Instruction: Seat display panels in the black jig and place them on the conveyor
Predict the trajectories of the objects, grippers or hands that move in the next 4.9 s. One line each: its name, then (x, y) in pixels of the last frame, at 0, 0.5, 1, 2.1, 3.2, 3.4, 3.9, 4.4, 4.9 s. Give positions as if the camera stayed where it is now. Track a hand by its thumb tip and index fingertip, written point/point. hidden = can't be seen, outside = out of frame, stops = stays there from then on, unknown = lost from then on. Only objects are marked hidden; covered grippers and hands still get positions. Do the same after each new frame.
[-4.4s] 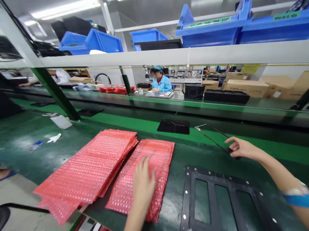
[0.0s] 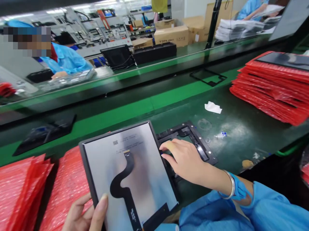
display panel with flex cable: hidden hidden hidden (176, 158) (175, 156) (173, 156) (171, 153) (169, 157) (172, 152)
right hand: (162, 155)/(159, 153) (184, 144)/(187, 147) (205, 140)/(202, 130) (187, 140)/(190, 133) (184, 140)/(187, 134) (183, 140)/(190, 137) (189, 122)/(199, 126) (183, 126)/(194, 125) (187, 121)/(192, 123)

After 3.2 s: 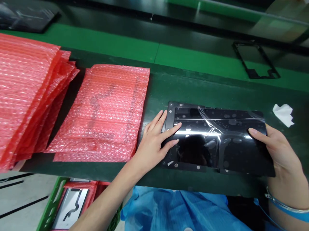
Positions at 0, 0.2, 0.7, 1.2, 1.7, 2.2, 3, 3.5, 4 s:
display panel with flex cable: (222, 141) (220, 139) (226, 134) (214, 135) (229, 136) (250, 135) (220, 105) (226, 79) outside
left hand: (175, 140)/(181, 125) (178, 141)/(181, 125) (201, 143)/(208, 122) (249, 170)/(245, 151) (223, 118)/(215, 104) (196, 94)/(187, 95) (169, 81)/(164, 94) (190, 104)/(183, 104) (148, 87)/(163, 95)
right hand: (243, 131)/(243, 125) (243, 130)/(244, 129) (249, 112)/(260, 124) (233, 112)/(251, 118) (248, 110)/(252, 115) (275, 109)/(257, 123) (255, 117)/(242, 122) (254, 98)/(247, 100) (146, 26)/(148, 31)

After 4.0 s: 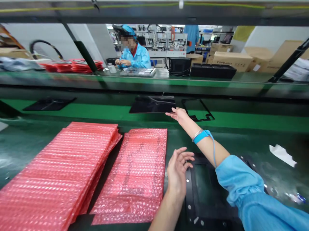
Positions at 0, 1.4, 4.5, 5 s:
display panel with flex cable: (153, 104) (116, 114) stops
display panel with flex cable: hidden hidden (211, 194) (205, 185)
thin black plastic frame: (198, 110) (217, 180) (299, 193) (299, 193)
pink bubble wrap bag: (135, 172) (139, 169) (98, 173) (98, 173)
left hand: (178, 148)/(185, 150) (144, 158)/(135, 150) (204, 191)/(179, 175) unknown
right hand: (168, 106)/(169, 108) (274, 211)/(252, 205) (245, 183)/(237, 179) (277, 181)/(278, 186)

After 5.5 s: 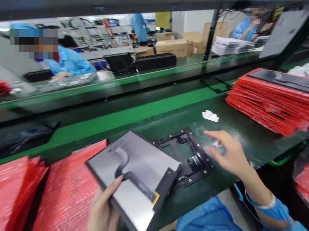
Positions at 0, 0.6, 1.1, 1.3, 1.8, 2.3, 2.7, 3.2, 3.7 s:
display panel with flex cable: (134, 176) (175, 129) (174, 165) (174, 165) (175, 165) (175, 164) (173, 163) (171, 165) (168, 166)
left hand: (123, 177)/(118, 171) (118, 176)/(113, 157) (145, 184)/(135, 160) (147, 185)/(134, 160) (148, 183)/(139, 160) (147, 182)/(146, 164) (148, 183)/(146, 164) (150, 177)/(148, 161) (208, 174)/(201, 159)
right hand: (204, 144)/(202, 134) (197, 129)/(196, 121) (185, 146)/(188, 140) (185, 149)/(187, 139) (184, 149)/(187, 139) (182, 149)/(185, 139) (181, 147)/(184, 140) (184, 134)/(192, 139) (181, 134)/(188, 130)

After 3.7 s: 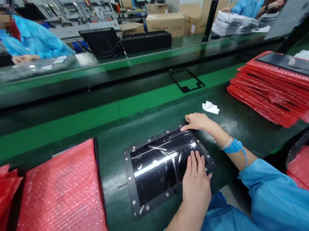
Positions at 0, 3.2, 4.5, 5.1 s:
display panel with flex cable: (167, 166) (13, 137) (22, 150) (22, 150)
thin black plastic frame: (187, 80) (187, 80) (151, 122) (172, 168)
pink bubble wrap bag: (60, 192) (60, 192) outside outside
left hand: (210, 174)/(202, 158) (54, 188)/(87, 163) (70, 201)/(69, 190) unknown
right hand: (181, 131)/(188, 126) (121, 107)/(124, 110) (176, 138)/(164, 129) (202, 169)/(187, 167)

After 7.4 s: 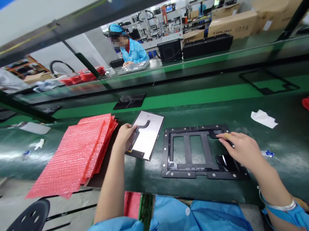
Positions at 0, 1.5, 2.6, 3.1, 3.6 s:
display panel with flex cable: (145, 135) (166, 148) hidden hidden (166, 137)
small blue and clear film scraps: (268, 153) (263, 152) (265, 149) (258, 149) (264, 149)
left hand: (136, 123)/(133, 127) (160, 140)/(156, 131) unknown
right hand: (222, 138)/(217, 137) (263, 147)/(272, 157) (267, 141)/(269, 145) (255, 148)/(254, 151) (275, 142)/(271, 148)

